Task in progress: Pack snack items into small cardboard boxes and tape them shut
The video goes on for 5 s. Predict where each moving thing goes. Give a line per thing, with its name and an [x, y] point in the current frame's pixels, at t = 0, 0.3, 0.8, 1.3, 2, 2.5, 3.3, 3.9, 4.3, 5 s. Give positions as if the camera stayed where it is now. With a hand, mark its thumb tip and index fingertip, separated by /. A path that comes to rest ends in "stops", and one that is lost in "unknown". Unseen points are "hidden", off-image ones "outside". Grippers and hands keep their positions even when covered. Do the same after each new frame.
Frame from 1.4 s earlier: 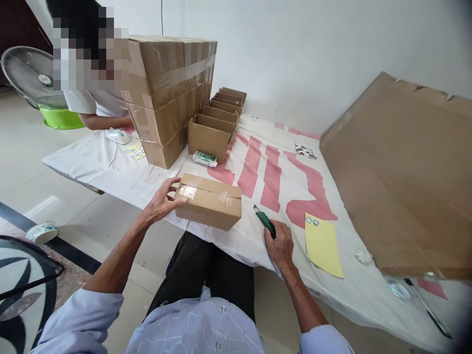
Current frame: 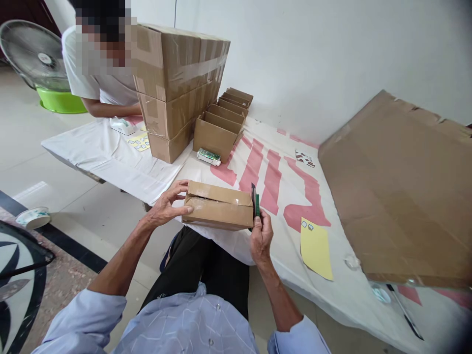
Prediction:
green utility knife: [256, 203] [246, 200] [222, 194] [238, 194] [269, 218] hidden hidden hidden hidden [299, 238]
strip of clear tape: hidden hidden hidden hidden hidden hidden [239, 192] [246, 185] [251, 181] [257, 202]
left hand: [192, 209]/[194, 193] [193, 209]/[195, 193] [194, 209]/[195, 193] [193, 208]/[195, 192] [195, 206]/[197, 184] [199, 205]/[200, 193] [198, 205]/[202, 193] [199, 207]/[202, 188] [199, 207]/[202, 188] [200, 203]/[200, 181]
right hand: [259, 215]/[256, 208] [256, 200]/[250, 201] [227, 193]/[224, 197] [237, 192]/[246, 199] [272, 221]/[270, 217] [249, 200]/[250, 188] [239, 193]/[239, 200] [246, 181]/[246, 190] [251, 177]/[251, 186] [263, 202]/[258, 204]

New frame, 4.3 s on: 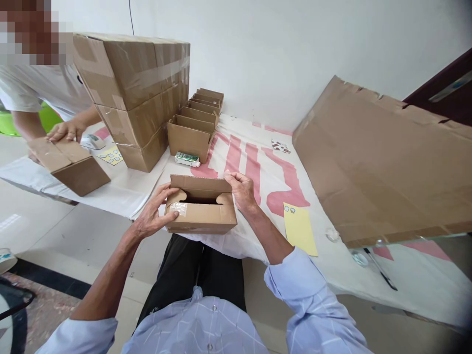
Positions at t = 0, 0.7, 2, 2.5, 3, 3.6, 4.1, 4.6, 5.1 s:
strip of clear tape: [226, 176] [237, 196] [226, 211] [226, 211] [236, 214] [252, 220] hidden hidden hidden
left hand: [178, 211]/[179, 191] [178, 206]/[177, 185] [221, 211]/[224, 214] [219, 209]/[219, 214] [232, 223]/[232, 208] [223, 221]/[223, 219] stops
right hand: [223, 172]/[227, 181] [238, 194]/[236, 197] [235, 216]/[229, 218] [234, 214]/[229, 216] [239, 212]/[236, 221] [259, 220]/[251, 224] [341, 238]/[332, 238] [334, 235]/[329, 238] [347, 233]/[341, 234]

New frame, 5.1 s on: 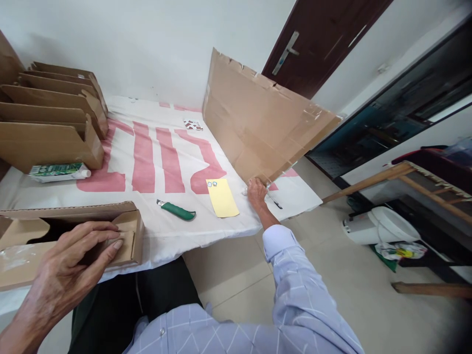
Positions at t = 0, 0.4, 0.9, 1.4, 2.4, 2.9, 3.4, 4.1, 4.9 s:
crumpled ball of tape: hidden hidden hidden hidden [238, 190] [240, 191] [227, 200] [172, 239] [185, 274]
left hand: [116, 244]/[120, 240] [118, 243]/[121, 239] [120, 243]/[122, 239] [120, 243]/[123, 239] [119, 243]/[121, 240] [119, 242]/[122, 239] [119, 242]/[123, 239] [181, 245]/[188, 232] [188, 250]/[193, 251]
right hand: [251, 182]/[249, 184] [243, 187]/[242, 189] [241, 190]/[239, 191] [241, 188]/[239, 191] [237, 190]/[236, 191] [238, 190]/[238, 193] [232, 183]/[237, 185] [177, 227]/[171, 209] [183, 239]/[175, 234]

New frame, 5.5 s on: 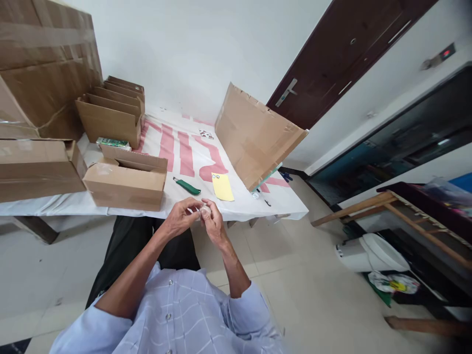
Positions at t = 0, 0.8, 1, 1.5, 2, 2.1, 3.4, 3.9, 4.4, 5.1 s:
small cardboard box: [127, 181] [127, 181] [127, 181] [127, 181] [127, 181] [127, 181] [127, 181] [127, 181] [141, 181] [166, 179]
crumpled ball of tape: [204, 210] [198, 223] [196, 224] [197, 221] [195, 214] [190, 208] [240, 181] [235, 178] stops
left hand: [203, 212]/[205, 210] [197, 220]/[192, 220] [194, 218]/[190, 220] [201, 227]/[203, 214] [198, 223]/[197, 211] [192, 212]/[191, 203] [173, 217]/[175, 215] [105, 195]/[89, 180] [113, 183]/[100, 172] [143, 206]/[128, 170]
right hand: [201, 207]/[200, 200] [196, 223]/[196, 220] [196, 225]/[195, 221] [201, 222]/[198, 218] [198, 216]/[193, 208] [193, 211]/[190, 201] [239, 178]/[239, 181] [222, 184]/[221, 190] [182, 177]/[181, 170] [187, 175]/[184, 176]

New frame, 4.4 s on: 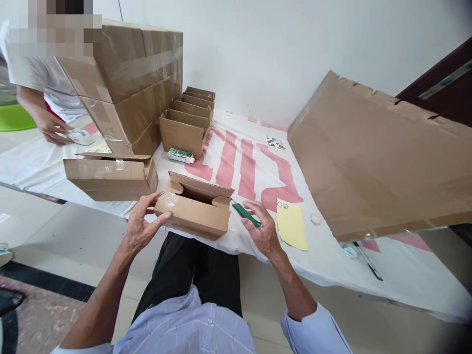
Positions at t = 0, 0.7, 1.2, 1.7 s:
small cardboard box: [195, 207] [220, 208] [223, 212] [225, 213]
small blue-edged white sticker: hidden [200, 201] [208, 210] hidden
left hand: [169, 211]/[162, 194] [193, 241]/[186, 194] [201, 245]/[196, 198] [203, 245]/[200, 199]
right hand: [241, 217]/[240, 204] [247, 213]/[243, 211] [215, 218]/[208, 215] [216, 209]/[222, 214]

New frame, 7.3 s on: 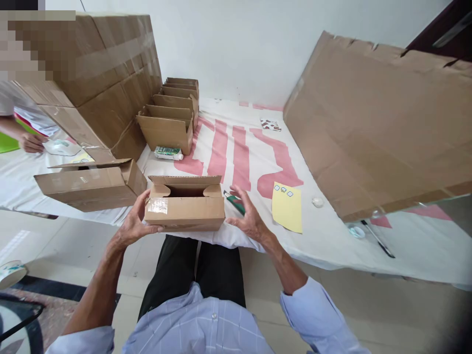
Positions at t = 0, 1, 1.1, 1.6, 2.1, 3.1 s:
small cardboard box: [185, 206] [187, 204] [186, 204] [186, 203] [190, 205] [189, 197]
red and orange snack packet: hidden [189, 208] [189, 208] [189, 208] [188, 211] [188, 191]
left hand: [164, 225]/[154, 189] [158, 227]/[180, 217] [160, 226]/[178, 214] [163, 222]/[164, 202] [162, 224]/[164, 201] [157, 213]/[163, 195]
right hand: [224, 215]/[231, 186] [214, 223]/[203, 212] [216, 218]/[209, 206] [207, 205]/[217, 214] [209, 214]/[208, 211] [206, 182]/[204, 183]

